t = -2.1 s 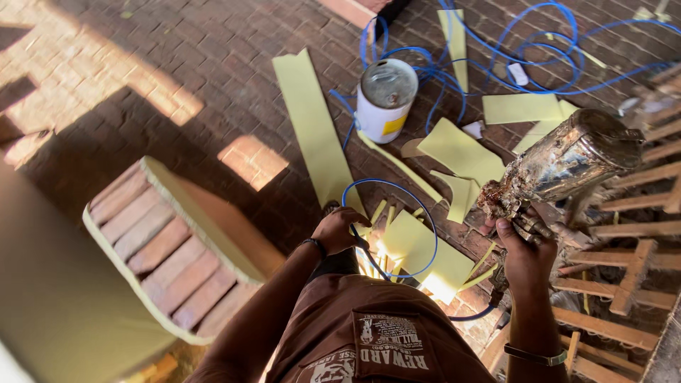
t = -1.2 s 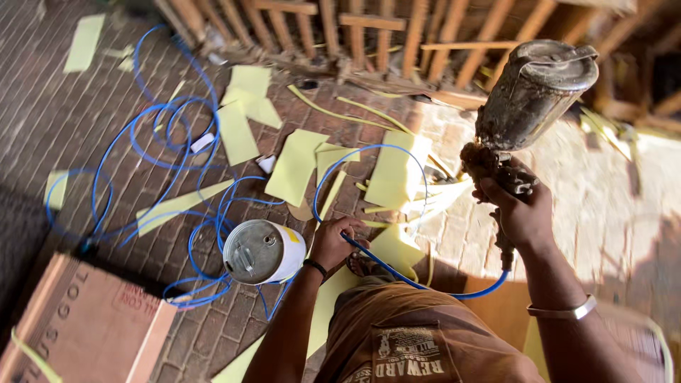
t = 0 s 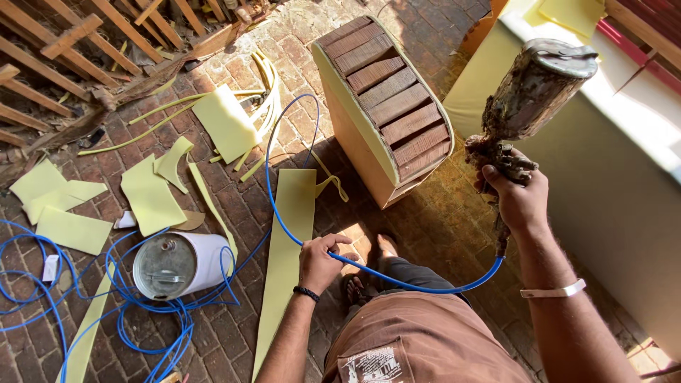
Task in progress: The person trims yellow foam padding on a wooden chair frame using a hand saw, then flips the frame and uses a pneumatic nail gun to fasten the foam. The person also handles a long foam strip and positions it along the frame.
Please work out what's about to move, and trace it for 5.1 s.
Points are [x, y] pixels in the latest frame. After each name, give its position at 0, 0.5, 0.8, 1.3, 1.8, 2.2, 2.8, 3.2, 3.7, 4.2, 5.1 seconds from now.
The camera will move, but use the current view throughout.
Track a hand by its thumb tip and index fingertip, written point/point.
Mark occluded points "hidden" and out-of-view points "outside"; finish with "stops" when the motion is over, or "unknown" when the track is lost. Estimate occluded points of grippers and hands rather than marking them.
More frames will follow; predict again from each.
metal glue spray gun with cup: [524, 115] [547, 112] [546, 110] [549, 128] [549, 138] [547, 144] [498, 148] [496, 148] [510, 138] [519, 119] [566, 88]
blue air hose: [330, 253] [385, 263] [410, 275] [423, 277] [428, 287] [424, 296] [406, 316] [407, 314] [406, 312] [400, 311] [405, 298]
left hand: [358, 258]/[348, 242] [406, 263]/[397, 249] [431, 274]/[419, 261] [444, 278]/[433, 264] [446, 287]/[437, 274] [442, 297]/[434, 283] [426, 312]/[415, 300] [426, 309]/[415, 298] [424, 307]/[414, 295] [417, 304]/[407, 295] [422, 292]/[411, 282]
right hand: [487, 166]/[488, 152] [522, 165]/[525, 143] [529, 167]/[526, 148] [536, 180]/[530, 164] [539, 189]/[536, 168] [536, 196]/[530, 176] [497, 202]/[493, 180] [495, 203]/[490, 180] [505, 196]/[499, 178] [508, 180]/[503, 162] [536, 151]/[540, 130]

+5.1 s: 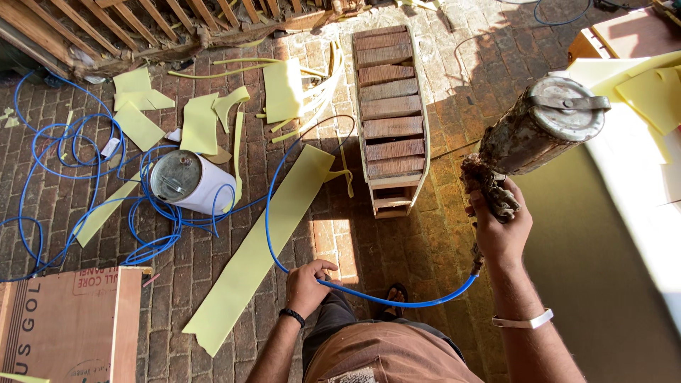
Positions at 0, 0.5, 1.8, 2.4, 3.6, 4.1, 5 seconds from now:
metal glue spray gun with cup: [525, 144] [483, 193] [365, 112] outside outside outside outside
blue air hose: [320, 281] [326, 295] [259, 253] [210, 165] outside outside outside
left hand: [338, 283]/[333, 270] [344, 302]/[340, 287] [265, 242]/[254, 239] [202, 143]/[196, 153] outside outside outside
right hand: [476, 193]/[491, 177] [457, 233]/[470, 217] [368, 168]/[378, 156] [339, 66]/[343, 51] outside outside outside

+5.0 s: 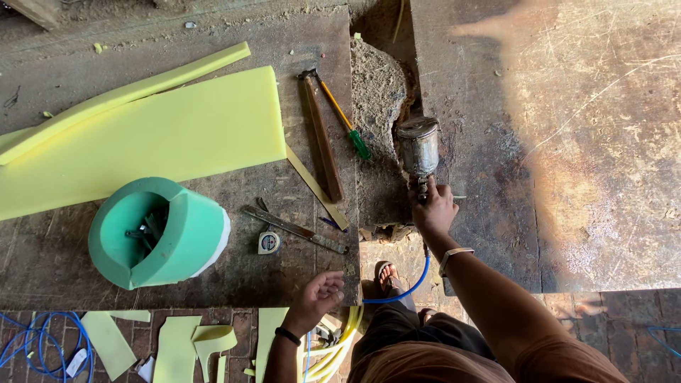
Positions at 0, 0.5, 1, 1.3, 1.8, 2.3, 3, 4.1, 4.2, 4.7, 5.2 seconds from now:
metal glue spray gun with cup: [419, 157] [418, 176] [418, 176] [418, 176] [418, 176] [418, 176] [418, 176] hidden hidden hidden hidden
long thick yellow foam strip: hidden outside outside outside outside outside [527, 157] outside outside outside outside
long thick yellow foam strip: hidden hidden outside outside outside outside [555, 139] hidden hidden outside hidden
left hand: [343, 296]/[342, 275] [421, 268]/[424, 254] [588, 239]/[581, 227] [651, 259]/[633, 250] [667, 269]/[652, 258] [669, 280]/[644, 265] [487, 375]/[474, 363] outside outside outside outside
right hand: [409, 194]/[432, 176] [493, 227]/[507, 216] outside outside outside outside [503, 207]/[501, 207] outside outside outside outside

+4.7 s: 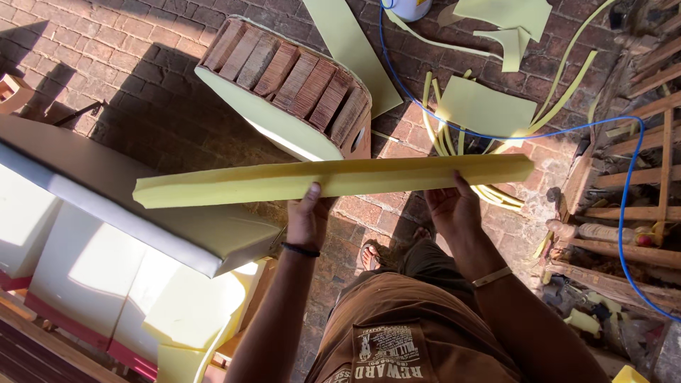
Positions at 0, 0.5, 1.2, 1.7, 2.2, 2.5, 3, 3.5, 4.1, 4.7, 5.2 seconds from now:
long thick yellow foam strip: [335, 178] [269, 118] [234, 57] [245, 45] [242, 42] [237, 37] [237, 35] [236, 23] [236, 2] [245, 7] [248, 23]
left hand: [315, 184]/[316, 169] [313, 127]/[308, 128] [268, 77]/[259, 63] [282, 64]/[275, 51] [276, 67]/[270, 54] [280, 65]/[273, 50] [276, 64]/[269, 49] [265, 52]/[254, 37] [256, 38]/[248, 28] [242, 38]/[241, 31] [241, 53]/[236, 46]
right hand: [457, 171]/[446, 169] [428, 148]/[419, 151] [373, 138]/[366, 143] [374, 146]/[368, 150] [372, 144]/[365, 146] [373, 143]/[365, 145] [372, 144]/[368, 144] [368, 146]/[371, 136] [363, 139]/[373, 126] [342, 119]/[352, 103] [319, 114]/[332, 87]

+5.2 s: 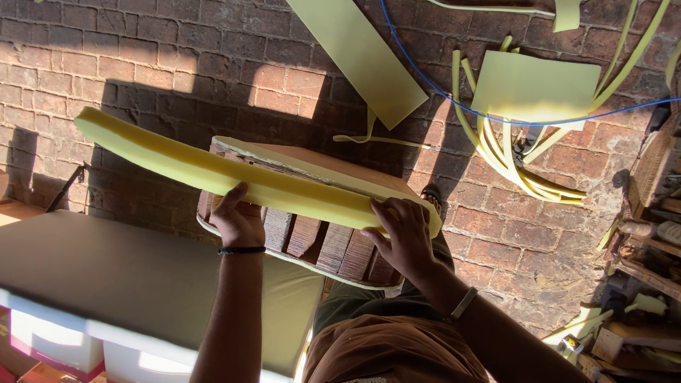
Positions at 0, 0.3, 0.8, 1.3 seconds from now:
long thick yellow foam strip: [250, 183] [241, 174] [204, 155] [195, 150]
left hand: [243, 186]/[231, 168] [229, 176]/[225, 160] [232, 158]/[220, 156] [250, 157]/[229, 152]
right hand: [365, 235]/[375, 200] [365, 233]/[370, 198] [368, 226]/[373, 195] [426, 243]/[435, 229]

